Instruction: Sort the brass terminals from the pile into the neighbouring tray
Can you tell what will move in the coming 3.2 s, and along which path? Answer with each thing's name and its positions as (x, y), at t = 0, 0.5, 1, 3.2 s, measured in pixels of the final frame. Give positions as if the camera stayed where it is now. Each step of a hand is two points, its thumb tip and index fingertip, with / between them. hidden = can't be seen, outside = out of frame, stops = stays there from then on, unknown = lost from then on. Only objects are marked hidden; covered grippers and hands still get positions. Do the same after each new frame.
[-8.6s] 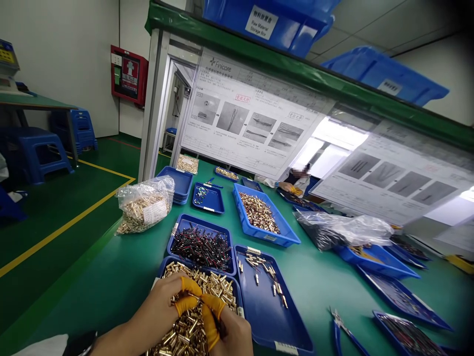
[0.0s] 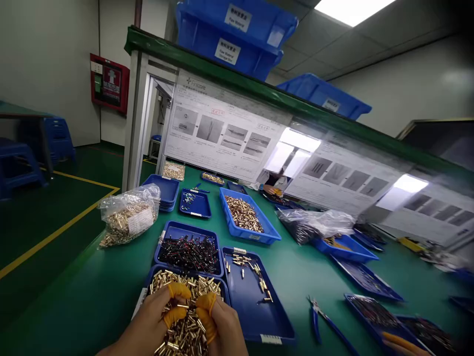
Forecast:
left hand: (178, 310)/(188, 302) (178, 314)/(192, 319) (181, 318)/(192, 326) (170, 295)/(182, 289)
right hand: (202, 307)/(193, 320) (186, 322)/(194, 334) (193, 325)/(194, 326) (194, 300)/(195, 292)

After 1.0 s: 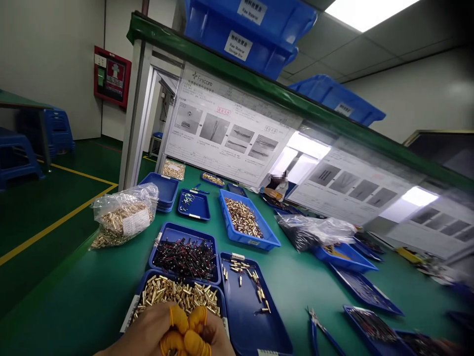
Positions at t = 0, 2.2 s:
left hand: (174, 332)/(186, 340) (164, 304)/(177, 298)
right hand: (187, 343)/(188, 341) (189, 312)/(190, 301)

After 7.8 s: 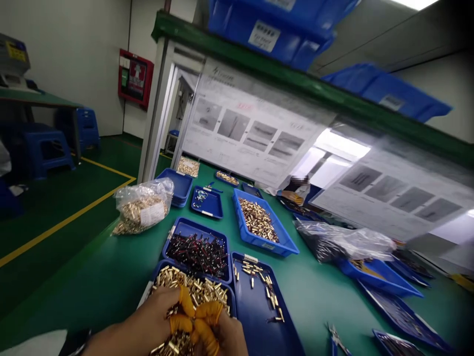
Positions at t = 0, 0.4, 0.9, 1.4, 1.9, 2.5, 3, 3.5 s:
brass terminal with short wire: hidden (191, 330) (232, 299) hidden hidden hidden hidden hidden
short black and red wire: hidden hidden hidden hidden hidden hidden (199, 314) (200, 304)
left hand: (190, 317)/(187, 325) (186, 324)/(183, 335) (193, 323)/(199, 314) (168, 321)/(183, 330) (193, 302)/(182, 316) (193, 303)/(198, 310) (192, 310)/(200, 315) (192, 303)/(197, 296)

